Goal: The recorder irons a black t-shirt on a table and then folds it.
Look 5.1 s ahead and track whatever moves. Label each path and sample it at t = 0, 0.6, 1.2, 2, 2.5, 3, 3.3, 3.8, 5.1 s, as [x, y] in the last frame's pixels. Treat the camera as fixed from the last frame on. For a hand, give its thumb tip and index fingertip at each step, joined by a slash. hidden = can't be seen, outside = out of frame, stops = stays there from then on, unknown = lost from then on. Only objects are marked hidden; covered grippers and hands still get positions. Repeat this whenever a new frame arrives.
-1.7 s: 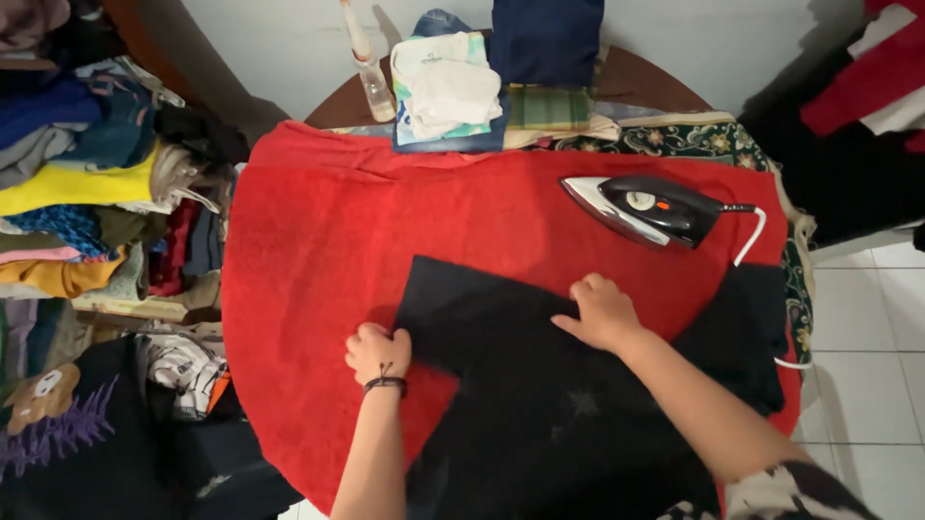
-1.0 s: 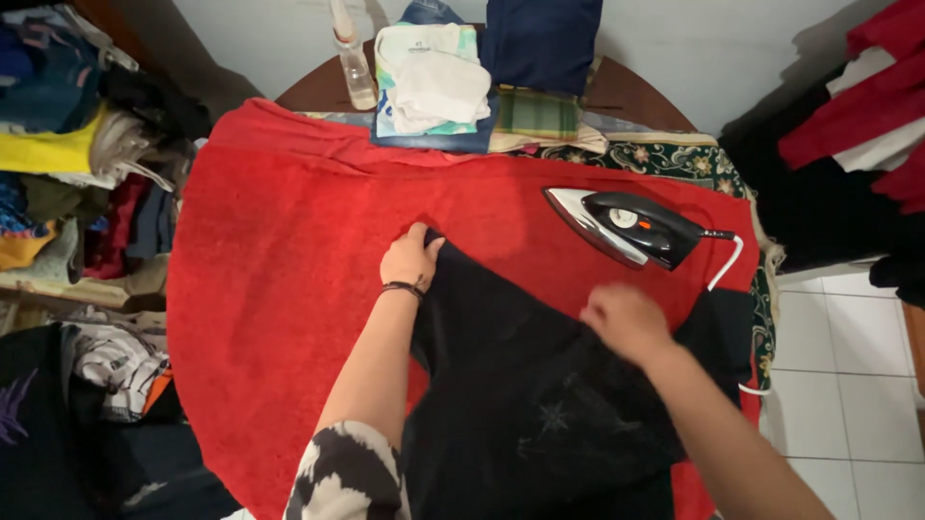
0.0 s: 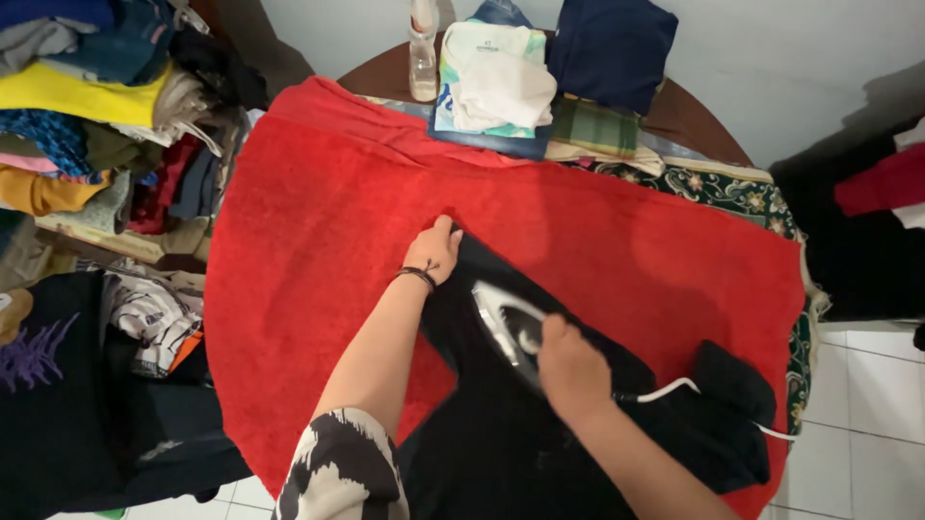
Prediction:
black and silver iron: [523, 337] [499, 281] [447, 301] [476, 344] [514, 326] [514, 321] [474, 281] [499, 332] [703, 278]
black printed t-shirt: [528, 433] [535, 429] [530, 425] [548, 449] [552, 448] [549, 454] [544, 448] [560, 453] [556, 446]
left hand: [461, 234]/[449, 232] [436, 303]/[413, 303] [424, 347]/[413, 344] [437, 449]/[428, 437] [428, 453]/[423, 444] [424, 455]/[420, 445] [421, 456]/[417, 445] [415, 455]/[410, 445] [486, 403]/[470, 394]
right hand: [551, 341]/[552, 334] [524, 267]/[527, 262] [474, 282]/[472, 276] [492, 320]/[488, 325] [531, 297]/[517, 301] [528, 294]/[518, 297] [479, 263]/[471, 264] [514, 307]/[498, 310] [717, 288]/[730, 249]

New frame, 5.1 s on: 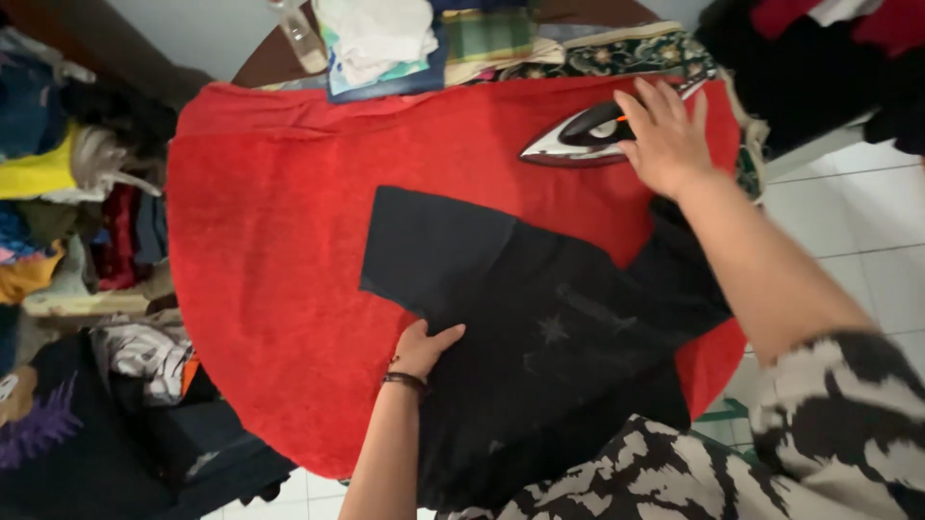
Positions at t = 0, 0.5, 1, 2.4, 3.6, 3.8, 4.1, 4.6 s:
black and silver iron: [597, 134] [607, 112] stops
black printed t-shirt: [542, 347] [507, 372] [539, 263] [556, 118] [479, 306] [479, 306] [467, 305] [467, 303]
left hand: [459, 329]/[448, 329] [343, 337]/[367, 320] [248, 339]/[308, 324] unknown
right hand: [628, 144]/[624, 102] [641, 383]/[658, 384] [772, 182]/[790, 163] outside [669, 317]/[670, 317] [683, 206]/[682, 205] [642, 163]/[643, 171] [646, 142]/[653, 135]

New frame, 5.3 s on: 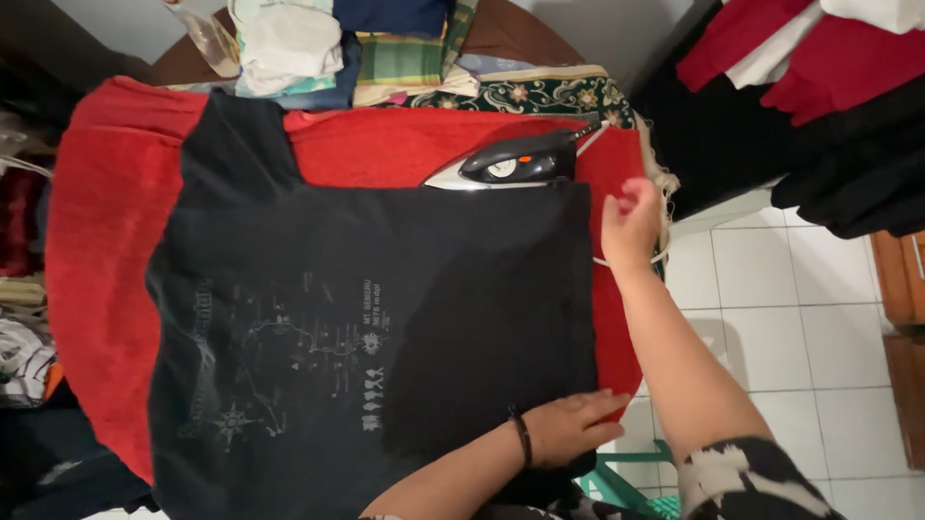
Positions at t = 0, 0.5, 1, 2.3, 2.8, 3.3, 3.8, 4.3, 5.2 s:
black and silver iron: [507, 166] [507, 166] [498, 161] [508, 264] [535, 273] [488, 274] [414, 269] [364, 246] [366, 225]
left hand: [597, 434]/[613, 423] [577, 343]/[553, 291] [588, 442]/[599, 400] [407, 379]/[404, 361] [427, 294]/[410, 256] [337, 332]/[304, 307] [284, 394]/[243, 380] [279, 396]/[236, 382] [273, 401]/[232, 386]
right hand: [609, 201]/[625, 190] [594, 340]/[611, 345] [519, 159]/[510, 127] [529, 255]/[538, 252] [566, 265]/[566, 257] [508, 256]/[508, 255] [426, 246]/[420, 246] [367, 224]/[359, 219] [376, 218]/[375, 209]

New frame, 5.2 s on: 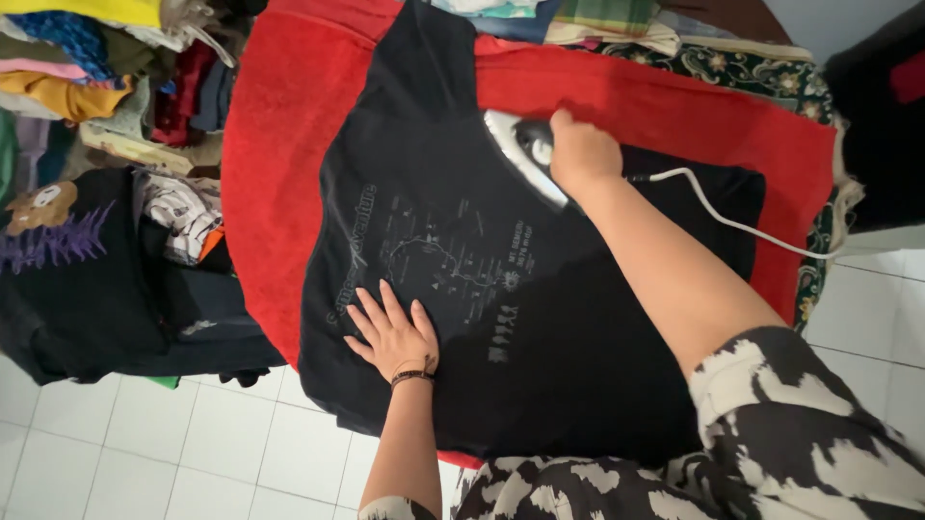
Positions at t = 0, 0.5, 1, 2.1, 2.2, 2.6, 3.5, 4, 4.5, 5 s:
black and silver iron: [532, 156] [618, 237] [617, 300] [643, 247] [617, 288] [618, 166] [545, 311] [704, 194] [648, 382] [617, 312]
left hand: [417, 303]/[382, 281] [410, 305]/[382, 281] [405, 299]/[376, 277] [402, 302]/[373, 281] [402, 303]/[373, 281] [409, 317]/[380, 293] [384, 347]/[365, 324] [391, 333]/[356, 314] [392, 341]/[358, 322] [367, 286]/[332, 264]
right hand: [563, 147]/[562, 138] [659, 229]/[658, 226] [659, 288]/[658, 281] [674, 248]/[674, 239] [649, 272]/[645, 269] [646, 158]/[645, 149] [566, 309]/[558, 304] [737, 191]/[739, 182] [678, 384]/[673, 386] [632, 318]/[639, 305]

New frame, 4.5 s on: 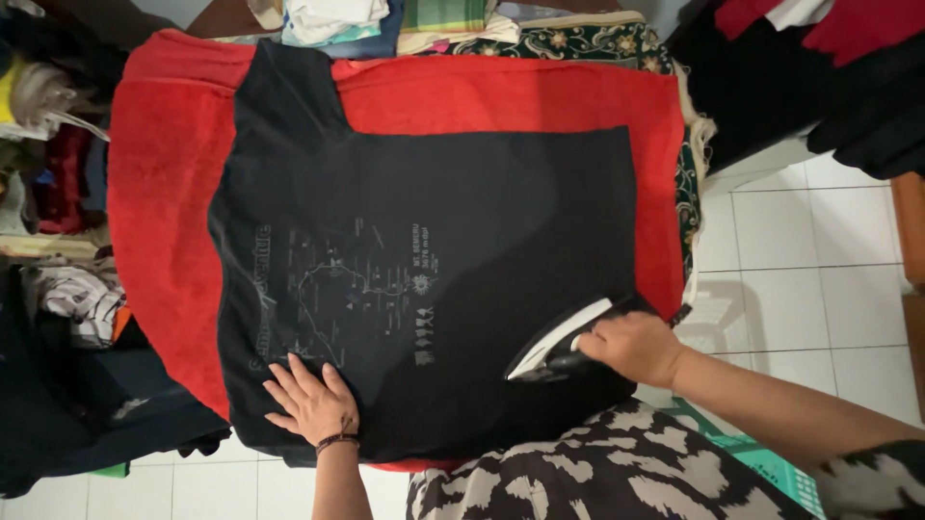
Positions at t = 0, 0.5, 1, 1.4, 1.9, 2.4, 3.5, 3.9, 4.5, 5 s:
black and silver iron: [572, 345] [523, 291] [523, 307] [486, 300] [500, 257] [470, 241] [561, 71] [595, 75] stops
black printed t-shirt: [422, 286] [422, 286] [422, 286] [422, 286] [427, 280] [432, 282] [436, 264] [436, 264] [436, 264] [451, 268]
left hand: [328, 366]/[290, 356] [288, 318]/[248, 304] [295, 294]/[262, 266] [248, 288]/[195, 272] [250, 233]/[200, 215] [222, 230]/[213, 231] [495, 335]/[474, 297] [409, 345]/[378, 319] [339, 363]/[270, 362] [301, 427]/[311, 408]
right hand: [599, 340]/[596, 343] [539, 288]/[543, 275] [563, 304]/[557, 292] [520, 312]/[510, 278] [541, 256]/[545, 248] [508, 246]/[507, 227] [582, 59]/[573, 56] [619, 167]/[636, 144] [622, 328]/[663, 310] [677, 366]/[665, 348]

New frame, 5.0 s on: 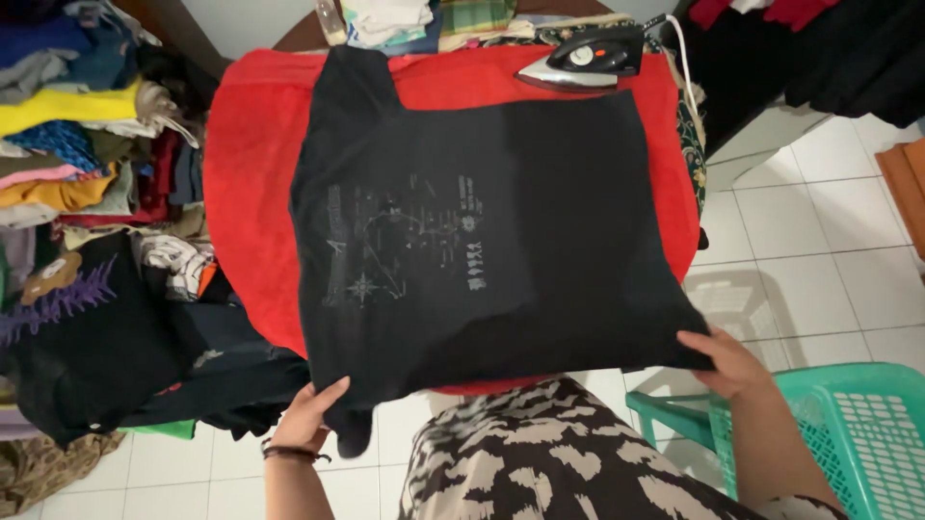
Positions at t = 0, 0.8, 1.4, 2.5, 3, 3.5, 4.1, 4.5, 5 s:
black and silver iron: [582, 61] [582, 61] hidden [630, 92] [684, 114] [524, 179] [566, 175] [568, 172] [572, 181]
black printed t-shirt: [471, 231] outside [459, 155] [453, 156] [453, 156] [453, 156] [453, 156] [453, 156] [431, 172]
left hand: [340, 380]/[349, 369] [223, 52]/[228, 5] [333, 280]/[321, 272] [611, 275]/[625, 245] [616, 265]/[626, 242] [619, 291]/[631, 266] [614, 295]/[635, 266] [619, 231]/[621, 226] [601, 126]/[616, 128]
right hand: [681, 332]/[671, 321] outside [638, 263]/[646, 261] [625, 79]/[621, 28] [692, 112]/[707, 108] [537, 169]/[551, 158] [591, 163]/[593, 153] [585, 168]/[590, 154] [576, 178]/[578, 166]

